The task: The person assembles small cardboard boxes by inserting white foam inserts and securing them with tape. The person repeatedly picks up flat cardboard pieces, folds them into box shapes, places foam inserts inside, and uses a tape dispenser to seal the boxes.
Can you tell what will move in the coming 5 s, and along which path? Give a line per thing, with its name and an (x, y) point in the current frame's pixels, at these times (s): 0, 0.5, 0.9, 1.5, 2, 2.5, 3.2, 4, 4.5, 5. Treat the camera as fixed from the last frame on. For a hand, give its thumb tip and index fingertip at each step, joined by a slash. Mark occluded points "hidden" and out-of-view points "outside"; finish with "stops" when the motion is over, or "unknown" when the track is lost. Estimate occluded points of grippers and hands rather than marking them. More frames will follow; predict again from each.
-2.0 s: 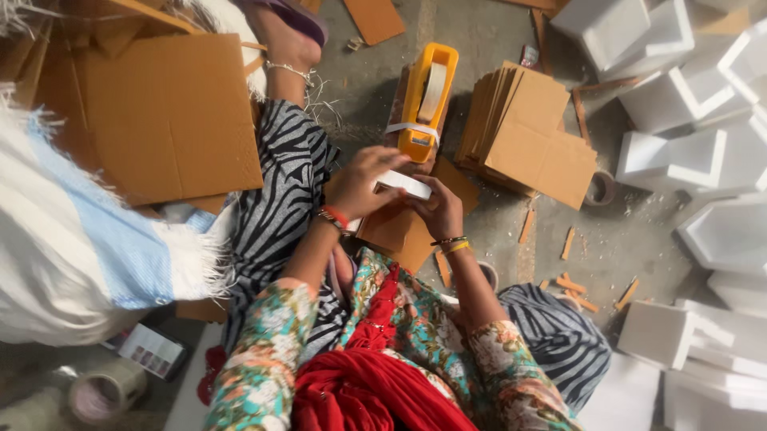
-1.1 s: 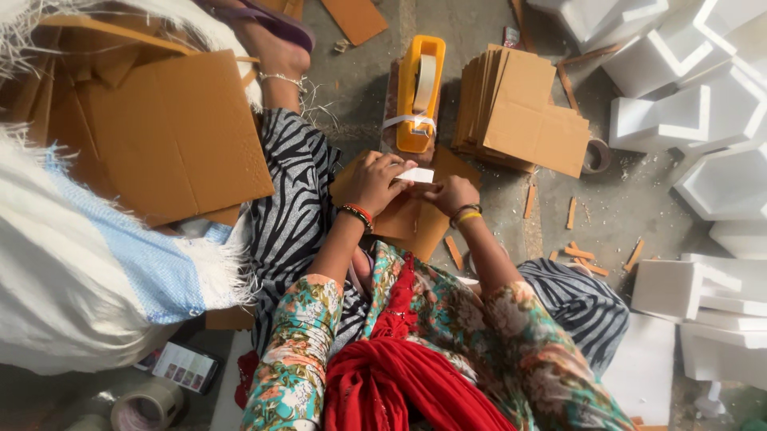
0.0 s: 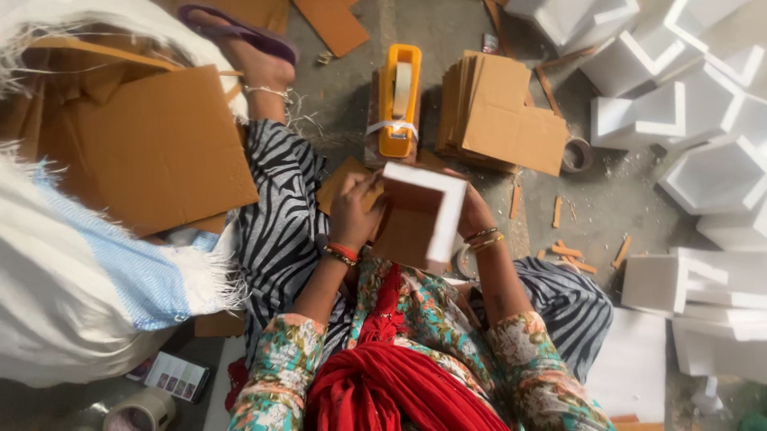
white foam corner with cardboard cover: (422, 215) (398, 215) (413, 212) (415, 216) (416, 235) (529, 220) hidden hidden hidden hidden
white foam corner insert: (638, 120) (638, 120) (638, 120) (638, 120) (638, 120) (638, 120) (625, 125) (418, 212) (413, 219) (413, 221)
L-shaped brown cardboard piece: (342, 186) (342, 186) (342, 186) (342, 186) (342, 186) (342, 186) (342, 186) (367, 191) (359, 195) (361, 195)
left hand: (392, 198)/(383, 168) (377, 190)/(372, 173) (387, 185)/(388, 176) (412, 201)/(396, 175) (419, 262)/(417, 199) (397, 259)/(397, 223) (386, 251)/(389, 234) (346, 200)/(336, 184) (353, 211)/(331, 192) (353, 214)/(328, 195)
right hand: (458, 181)/(446, 172) (421, 122)/(418, 125) (405, 194)/(405, 193) (402, 145)/(406, 159) (429, 220)/(425, 187) (527, 162)/(514, 151) (611, 157)/(612, 153) (449, 211)/(464, 191) (438, 219)/(443, 195) (438, 220)/(444, 198)

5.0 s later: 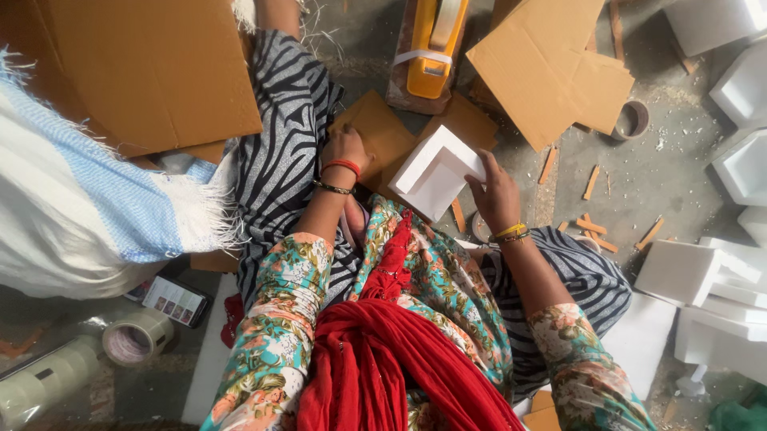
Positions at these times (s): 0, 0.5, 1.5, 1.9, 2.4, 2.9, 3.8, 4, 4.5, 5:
white foam corner insert: (437, 174) (434, 169) (427, 162) (430, 166) (428, 169) (427, 173) (413, 141) stops
L-shaped brown cardboard piece: (386, 141) (385, 139) (382, 118) (382, 119) (353, 123) (372, 120) stops
L-shaped brown cardboard piece: (536, 72) (536, 72) (536, 72) (571, 37) (428, 158) (625, 90) (540, 156) stops
L-shaped brown cardboard piece: (603, 93) (603, 93) (603, 93) (603, 93) (603, 93) (603, 93) (495, 97) (447, 145) (426, 166) (392, 182)
left hand: (372, 156)/(346, 131) (368, 126)/(364, 105) (418, 156)/(409, 119) (414, 151)/(412, 120) (407, 142)/(402, 137) (413, 158)/(408, 126) (408, 156)/(405, 123) (409, 156)/(405, 123) (410, 158)/(408, 127) (410, 149)/(410, 122)
right hand: (467, 177)/(478, 153) (463, 176)/(476, 155) (455, 167)/(469, 144) (534, 83)/(533, 64) (426, 203)/(414, 171) (585, 155)/(581, 147) (545, 156)/(570, 144) (505, 162)/(510, 150) (473, 202)/(475, 192) (417, 228)/(386, 194)

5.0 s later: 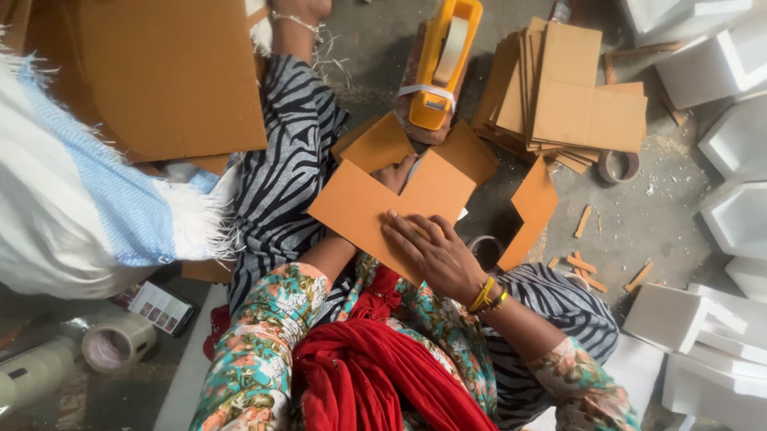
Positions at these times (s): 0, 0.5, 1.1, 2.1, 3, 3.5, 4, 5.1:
white foam corner insert: (415, 170) (418, 169) (443, 190) (417, 200) (411, 166) (413, 134) (416, 134) (431, 175)
L-shaped brown cardboard piece: (379, 146) (379, 143) (382, 147) (407, 164) hidden hidden hidden (436, 154)
L-shaped brown cardboard piece: (395, 215) (397, 215) (421, 216) (395, 222) (397, 199) (401, 176) (403, 179) (413, 206)
left hand: (412, 176)/(414, 150) (412, 180)/(411, 153) (419, 171)/(429, 148) (386, 194)/(404, 156) (385, 169)/(404, 123) (409, 138)/(406, 117) (408, 140)/(405, 118) (406, 170)/(429, 157)
right hand: (415, 255)/(386, 221) (413, 256)/(383, 225) (423, 233)/(412, 208) (523, 162)/(528, 156) (417, 187)/(427, 164) (442, 116)/(439, 116) (432, 153)/(429, 170) (463, 155)/(452, 149)

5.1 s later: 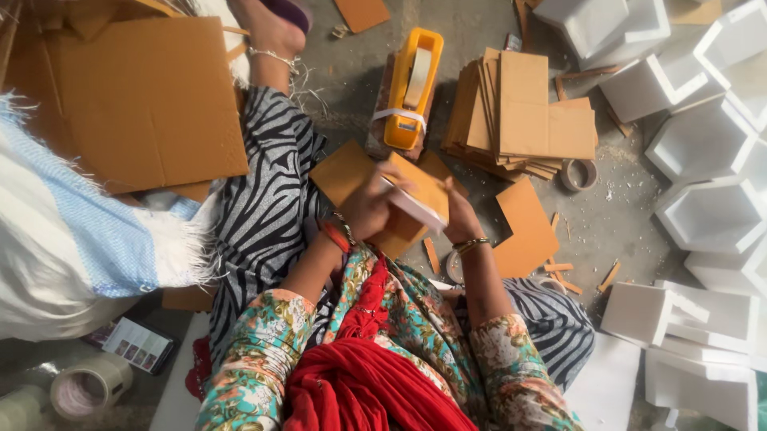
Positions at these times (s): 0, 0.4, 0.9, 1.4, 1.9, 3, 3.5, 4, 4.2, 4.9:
white foam corner insert: (413, 204) (377, 176) (398, 178) (402, 176) (403, 174) (394, 174) (400, 175) (401, 178) (402, 174) (444, 202)
L-shaped brown cardboard piece: (417, 183) (349, 175) hidden hidden hidden hidden hidden hidden hidden hidden
L-shaped brown cardboard piece: (398, 233) (384, 208) (379, 219) (385, 214) (387, 210) (376, 210) (379, 212) (381, 213) (383, 210) (421, 229)
left hand: (391, 200)/(413, 188) (339, 170)/(344, 164) (394, 186)/(397, 168) (387, 173)/(403, 163) (385, 177)/(400, 164) (391, 180)/(401, 162) (394, 183)/(400, 163) (387, 179)/(405, 164) (386, 176)/(402, 161) (395, 205)/(385, 171)
right hand: (441, 183)/(429, 177) (418, 194)/(422, 168) (424, 111)/(420, 116) (400, 191)/(414, 188) (409, 152)/(405, 157) (422, 160)/(421, 151) (412, 199)/(406, 206) (416, 145)/(409, 145) (420, 140)/(424, 137) (465, 184)/(447, 171)

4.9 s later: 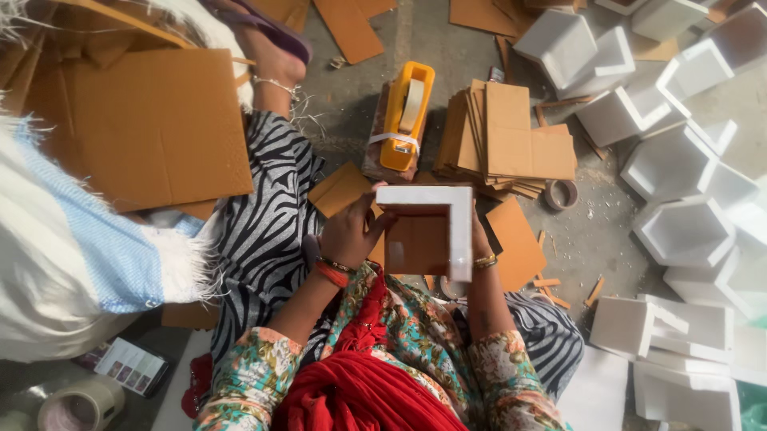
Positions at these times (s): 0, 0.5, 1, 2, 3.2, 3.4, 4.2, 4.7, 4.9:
white foam corner insert: (437, 215) (391, 226) (399, 223) (410, 233) hidden hidden hidden hidden hidden
white foam corner insert: (626, 327) (626, 327) (626, 327) (626, 327) (635, 336) (622, 332) (404, 224) (399, 241) (400, 237)
L-shaped brown cardboard piece: hidden (399, 229) (408, 225) (417, 266) hidden hidden hidden hidden hidden
L-shaped brown cardboard piece: (342, 192) (342, 192) (342, 192) (342, 192) (342, 192) (342, 192) (348, 196) (381, 205) (335, 201)
left hand: (393, 218)/(381, 188) (379, 198)/(377, 182) (392, 199)/(389, 187) (413, 279)/(424, 231) (372, 265)/(375, 254) (367, 260)/(370, 250) (342, 219)/(333, 196) (373, 221)/(366, 215) (378, 239)/(378, 206)
right hand: (456, 200)/(438, 188) (412, 132)/(413, 134) (396, 212)/(422, 184) (420, 237)/(424, 196) (646, 339)/(658, 320) (647, 340)/(662, 315) (421, 230)/(424, 192) (418, 258)/(425, 221) (415, 263)/(426, 220)

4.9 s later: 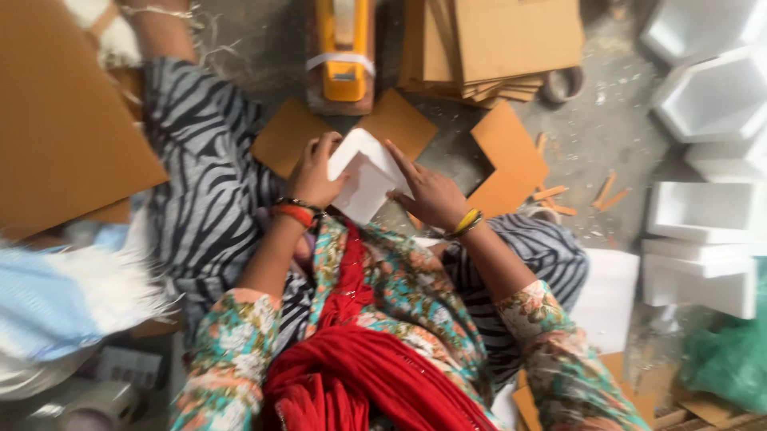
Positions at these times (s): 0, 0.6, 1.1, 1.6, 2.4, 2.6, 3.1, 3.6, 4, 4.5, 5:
white foam corner insert: (363, 175) (364, 169) (362, 199) (361, 201) (383, 149) (376, 161) (360, 167) (340, 136) (343, 131) (349, 138) (367, 182)
L-shaped brown cardboard piece: (509, 162) (491, 162) (363, 156) (367, 155) (374, 176) (366, 191) (357, 191) (343, 174) (347, 171) (352, 176) (359, 201)
L-shaped brown cardboard piece: (389, 126) (389, 126) (389, 126) (389, 126) (383, 141) (381, 145) (377, 155) hidden hidden hidden (361, 153)
left hand: (348, 174)/(339, 135) (345, 166)/(343, 120) (347, 155)/(334, 147) (347, 155)/(341, 139) (378, 168)/(352, 125) (353, 171)/(364, 126) (333, 179)/(337, 129) (341, 133)/(335, 116) (345, 130)/(338, 113) (322, 144)/(341, 122) (341, 175)/(366, 168)
right hand: (395, 193)/(399, 142) (533, 156)/(533, 143) (412, 206)/(398, 163) (378, 187)/(345, 163) (382, 220)/(362, 182) (384, 218)/(388, 206) (405, 156)/(394, 157) (387, 55)/(386, 59) (369, 144)/(369, 151) (359, 99)/(350, 100) (402, 134)/(395, 124)

